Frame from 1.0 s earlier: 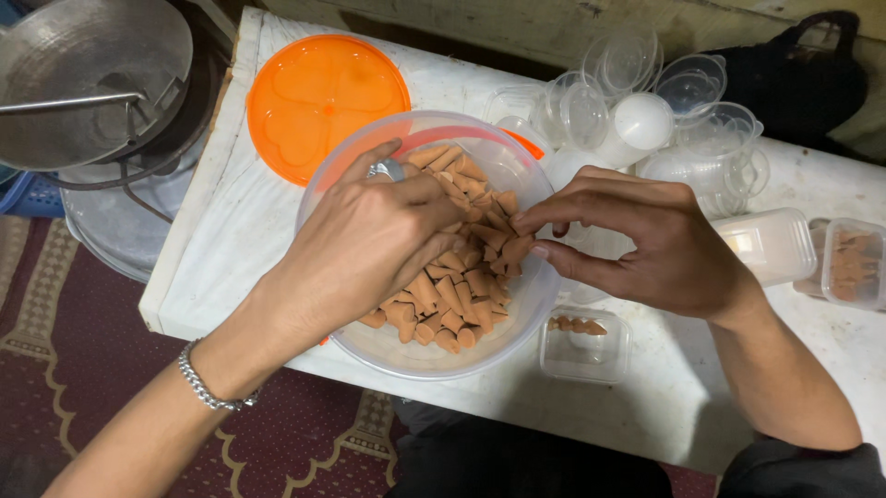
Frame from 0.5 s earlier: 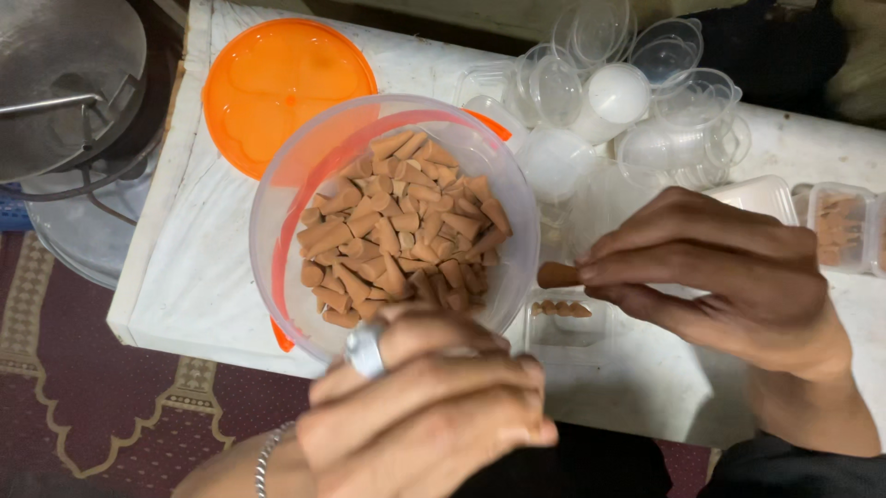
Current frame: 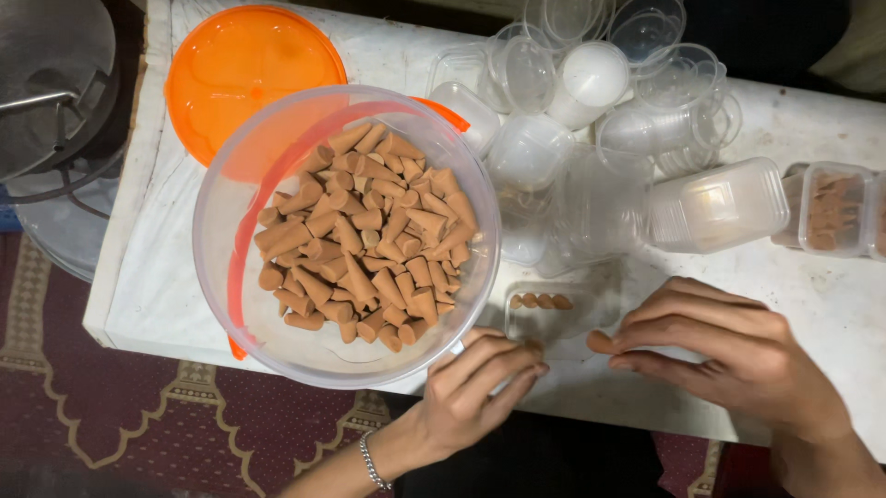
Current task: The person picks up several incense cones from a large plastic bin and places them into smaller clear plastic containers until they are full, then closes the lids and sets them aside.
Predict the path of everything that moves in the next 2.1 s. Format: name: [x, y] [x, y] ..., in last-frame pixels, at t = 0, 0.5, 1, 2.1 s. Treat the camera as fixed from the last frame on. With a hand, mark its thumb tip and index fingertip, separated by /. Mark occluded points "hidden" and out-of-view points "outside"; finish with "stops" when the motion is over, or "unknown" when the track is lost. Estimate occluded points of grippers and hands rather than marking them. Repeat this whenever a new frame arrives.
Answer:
brown incense cone: [602, 342] [551, 320] [536, 317] [530, 318]
brown incense cone: [532, 350] [525, 321] hidden hidden
left hand: [544, 371]/[540, 360] [530, 338]/[525, 329] [521, 322]/[514, 324] [516, 319]/[504, 326]
right hand: [608, 366]/[615, 341] [558, 348]/[558, 334] [546, 328]/[536, 323] [543, 325]/[537, 316]

